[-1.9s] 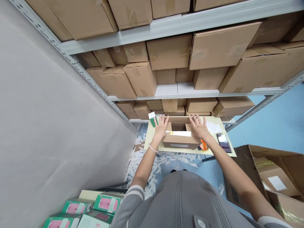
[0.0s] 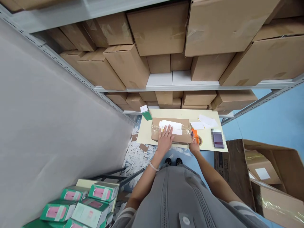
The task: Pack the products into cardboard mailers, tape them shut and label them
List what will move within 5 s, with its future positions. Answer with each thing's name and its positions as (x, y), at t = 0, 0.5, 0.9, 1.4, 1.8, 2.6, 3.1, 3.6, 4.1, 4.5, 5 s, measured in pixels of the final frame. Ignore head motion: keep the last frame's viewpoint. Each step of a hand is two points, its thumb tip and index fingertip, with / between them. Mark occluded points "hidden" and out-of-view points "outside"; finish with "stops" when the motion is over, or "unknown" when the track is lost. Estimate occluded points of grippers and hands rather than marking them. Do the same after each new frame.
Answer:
orange and blue tape dispenser: (196, 137) (197, 139) (212, 132) (171, 123) (167, 125) (168, 127) (169, 127) (165, 127) (170, 126) stops
left hand: (174, 137)/(174, 127) (173, 137)/(173, 127) (173, 137)/(173, 127) (173, 137)/(173, 129) (169, 135)/(170, 131) (156, 125)/(158, 125) (160, 127)/(160, 125) (154, 125)/(152, 122) (135, 120)/(137, 120) (149, 132)/(147, 131) (155, 133)/(154, 130)
right hand: (191, 144)/(194, 134) (199, 147)/(201, 137) (221, 132)/(219, 129) (174, 116)/(173, 116) (168, 119)/(167, 119) (170, 122)/(169, 123) (170, 122)/(169, 122) (167, 124)/(166, 123) (172, 121)/(171, 121) stops

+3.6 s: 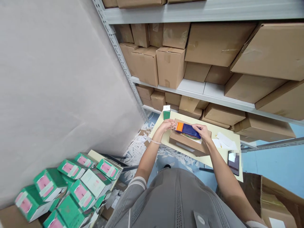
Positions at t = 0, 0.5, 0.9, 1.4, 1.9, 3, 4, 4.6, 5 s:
orange and blue tape dispenser: (188, 130) (192, 131) (193, 132) (193, 132) (193, 131) (220, 134) (229, 141) stops
left hand: (177, 125)/(175, 122) (160, 115)/(161, 115) (167, 130)/(166, 129) (172, 133)/(171, 131) unknown
right hand: (192, 128)/(190, 127) (197, 126)/(195, 127) (198, 127)/(196, 128) (198, 128)/(196, 129) (198, 128)/(196, 129) (222, 129)/(221, 130) (225, 135)/(225, 135) (220, 132)/(222, 134) (221, 133)/(224, 134)

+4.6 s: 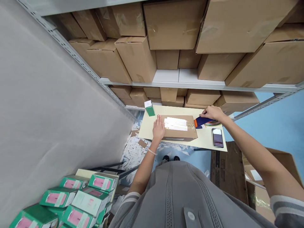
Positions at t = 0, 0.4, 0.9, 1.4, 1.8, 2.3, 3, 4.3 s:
orange and blue tape dispenser: (206, 122) (206, 123) (206, 134) (202, 134) (203, 136) (204, 140) (202, 140) (203, 145)
left hand: (163, 124)/(161, 116) (163, 123)/(161, 116) (164, 125)/(161, 117) (181, 125)/(178, 117) (199, 127)/(199, 119) unknown
right hand: (200, 116)/(202, 117) (200, 116)/(203, 116) (202, 128)/(205, 129) (198, 129)/(200, 131) (197, 132)/(199, 133) (202, 141)/(205, 138) (201, 144)/(204, 141) (205, 122)/(195, 124)

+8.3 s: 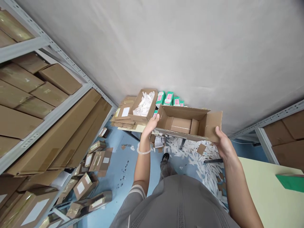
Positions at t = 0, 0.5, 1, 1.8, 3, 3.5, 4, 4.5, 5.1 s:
brown cardboard mailer box: (184, 124) (167, 114) (173, 118) (172, 118) (166, 113) (181, 116) (254, 167) outside outside
handful of white paper strips: hidden hidden (146, 97) (142, 90) (159, 111) (173, 114) (241, 156) outside outside
left hand: (160, 114)/(162, 113) (142, 97)/(148, 101) (147, 100)/(141, 98) (134, 90)/(136, 88) (147, 100)/(149, 93) (157, 103)/(164, 98) (228, 131)/(241, 129) outside outside
right hand: (216, 127)/(210, 125) (188, 110)/(186, 110) (189, 116)/(189, 117) (189, 115)/(188, 116) (185, 111)/(184, 111) (205, 121)/(202, 121) outside outside outside

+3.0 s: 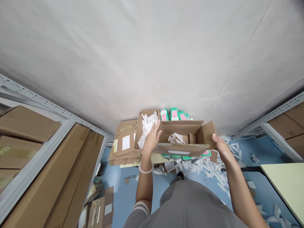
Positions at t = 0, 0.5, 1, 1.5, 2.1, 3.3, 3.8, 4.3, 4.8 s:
brown cardboard mailer box: (184, 138) (207, 140) outside outside outside outside outside outside outside
handful of white paper strips: (176, 138) (204, 142) outside outside outside outside stops
left hand: (161, 131)/(160, 121) (178, 133)/(183, 124) (287, 156)/(299, 149) outside outside outside outside outside outside
right hand: (211, 134)/(207, 133) (249, 147)/(240, 144) outside unknown

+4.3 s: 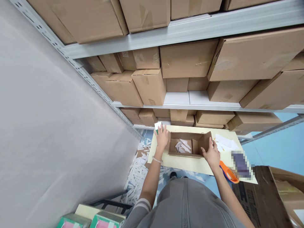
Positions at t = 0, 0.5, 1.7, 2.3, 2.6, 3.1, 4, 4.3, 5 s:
green and pink product box: (158, 127) (160, 129) (152, 124) (186, 141) (191, 141) (186, 143) (184, 145) (186, 146) (188, 148)
left hand: (167, 132)/(166, 126) (164, 130)/(163, 122) (152, 126)/(151, 121) (183, 145)/(181, 138) (188, 144)/(187, 138) (182, 146)/(185, 142) (178, 148)/(181, 141) (176, 150)/(180, 142) (182, 146)/(185, 143)

